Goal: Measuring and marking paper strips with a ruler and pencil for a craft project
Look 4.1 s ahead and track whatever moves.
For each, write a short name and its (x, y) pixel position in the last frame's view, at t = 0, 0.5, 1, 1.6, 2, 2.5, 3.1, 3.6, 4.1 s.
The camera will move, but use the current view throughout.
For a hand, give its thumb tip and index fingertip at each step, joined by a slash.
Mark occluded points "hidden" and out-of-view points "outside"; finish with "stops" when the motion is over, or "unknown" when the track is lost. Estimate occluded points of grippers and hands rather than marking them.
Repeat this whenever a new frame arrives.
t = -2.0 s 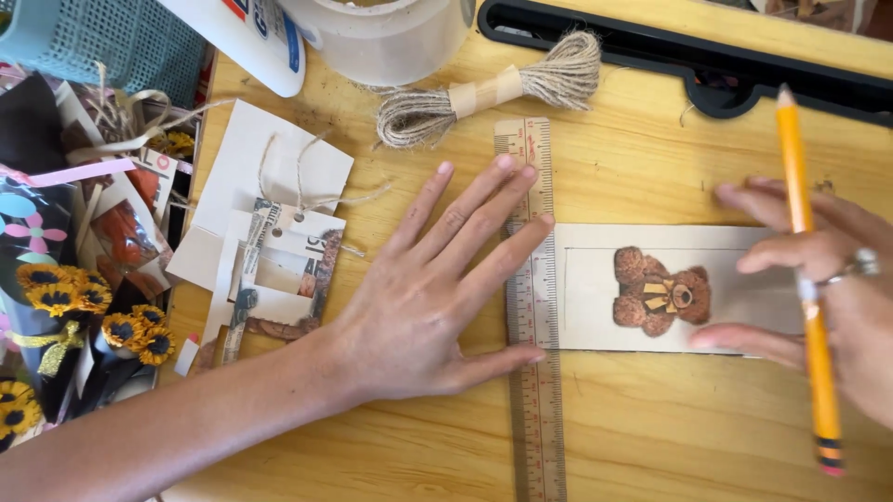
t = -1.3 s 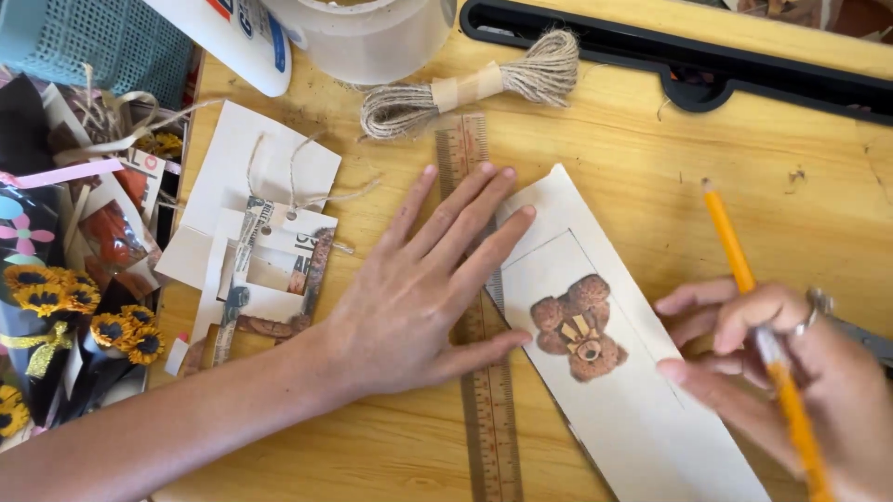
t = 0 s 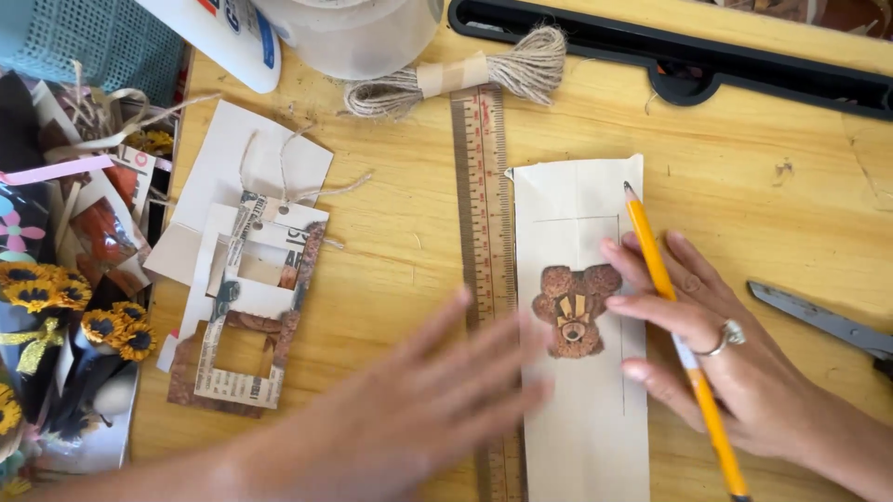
yellow pencil: (684, 344) (659, 348) (663, 344) (665, 348) (756, 344) (695, 406) (643, 405) (666, 368) (663, 368)
clear plastic ruler: (491, 300) (508, 304) (525, 308) (528, 317) (528, 317) (520, 314) (480, 290) stops
white paper strip with teddy bear picture: (582, 349) (573, 367) (575, 362) stops
newsprint two-window frame tag with twine: (258, 298) (258, 298) (258, 298) (270, 275) (515, 429) (591, 378) (565, 364) (566, 323) (564, 324)
right hand: (625, 364)/(612, 308) (600, 356)/(591, 305) (605, 351)/(595, 296) (607, 352)/(596, 302) (682, 320)/(663, 285) (628, 390)/(636, 368) (608, 409)/(573, 366) (589, 378)/(609, 333) (594, 377)/(608, 337)

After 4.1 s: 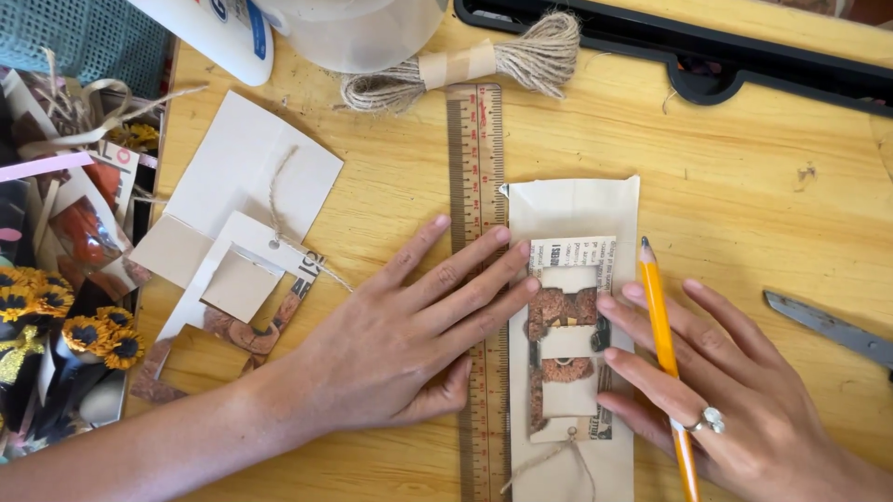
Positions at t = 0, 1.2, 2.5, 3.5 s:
yellow pencil: (674, 393) (688, 382) (645, 350) (650, 354)
right hand: (600, 398)/(617, 359) (603, 406)/(618, 347) (577, 390)/(578, 308) (579, 429)/(576, 305)

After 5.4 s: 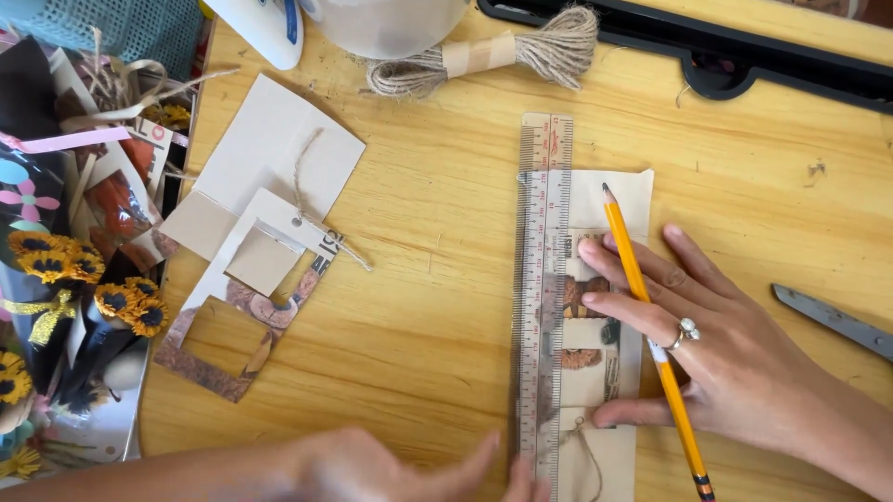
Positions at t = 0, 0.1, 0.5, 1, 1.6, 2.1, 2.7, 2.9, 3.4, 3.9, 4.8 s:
clear plastic ruler: (541, 321) (543, 322) (536, 336) (521, 333) stops
left hand: outside (515, 464)/(554, 435) (535, 430)/(539, 293) (528, 383)/(536, 230) (525, 387)/(541, 235) (528, 403)/(539, 235) stops

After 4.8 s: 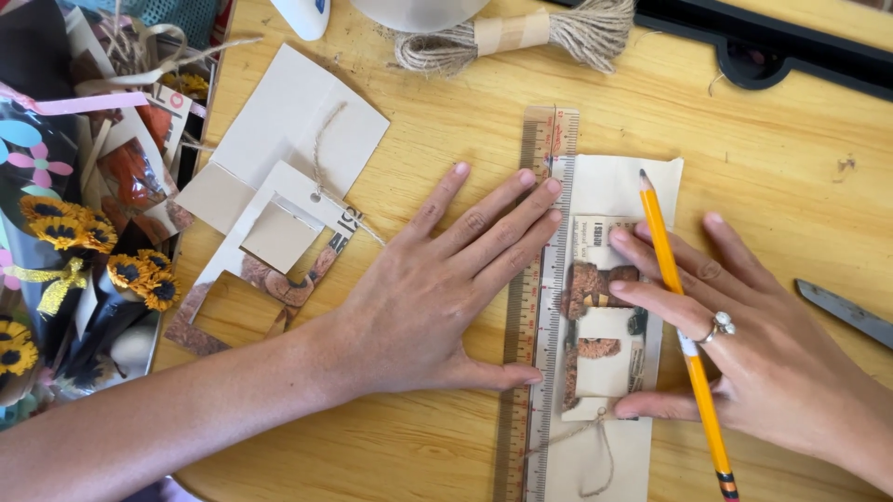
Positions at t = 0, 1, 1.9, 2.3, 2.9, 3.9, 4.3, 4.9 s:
yellow pencil: (688, 342) (685, 350) (751, 339) (724, 344) (714, 337) (702, 337) (704, 338) (673, 416)
newsprint two-window frame tag with twine: (607, 322) (645, 340) (648, 349) stops
right hand: (619, 421)/(615, 282) (620, 339)/(630, 287) (706, 323)/(692, 279) (672, 312)/(701, 300) (663, 300)/(682, 293) (655, 307)/(670, 286) (654, 307)/(665, 284) (633, 412)/(635, 392)

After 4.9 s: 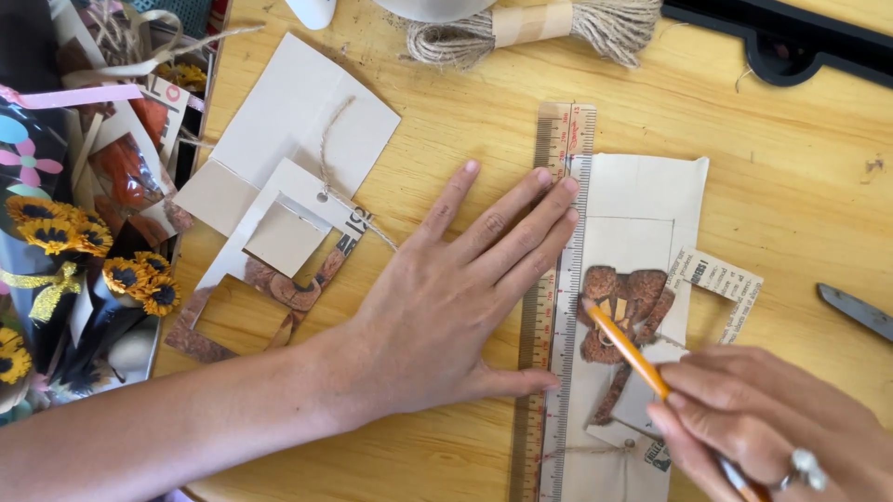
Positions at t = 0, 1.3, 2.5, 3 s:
yellow pencil: (691, 425) (623, 482) (891, 478) outside
clear plastic ruler: (551, 317) (546, 314) (453, 337) (453, 337)
white paper strip with teddy bear picture: (619, 343) (619, 343) (619, 343) (589, 367)
newsprint two-window frame tag with twine: (670, 360) (670, 360) (814, 429) (824, 430)
left hand: (569, 392)/(583, 213) (568, 381)/(575, 220) (561, 349)/(735, 377) (589, 365)/(642, 337)
right hand: (649, 421)/(652, 400) (675, 494)/(679, 477) (885, 423)/(851, 387) outside

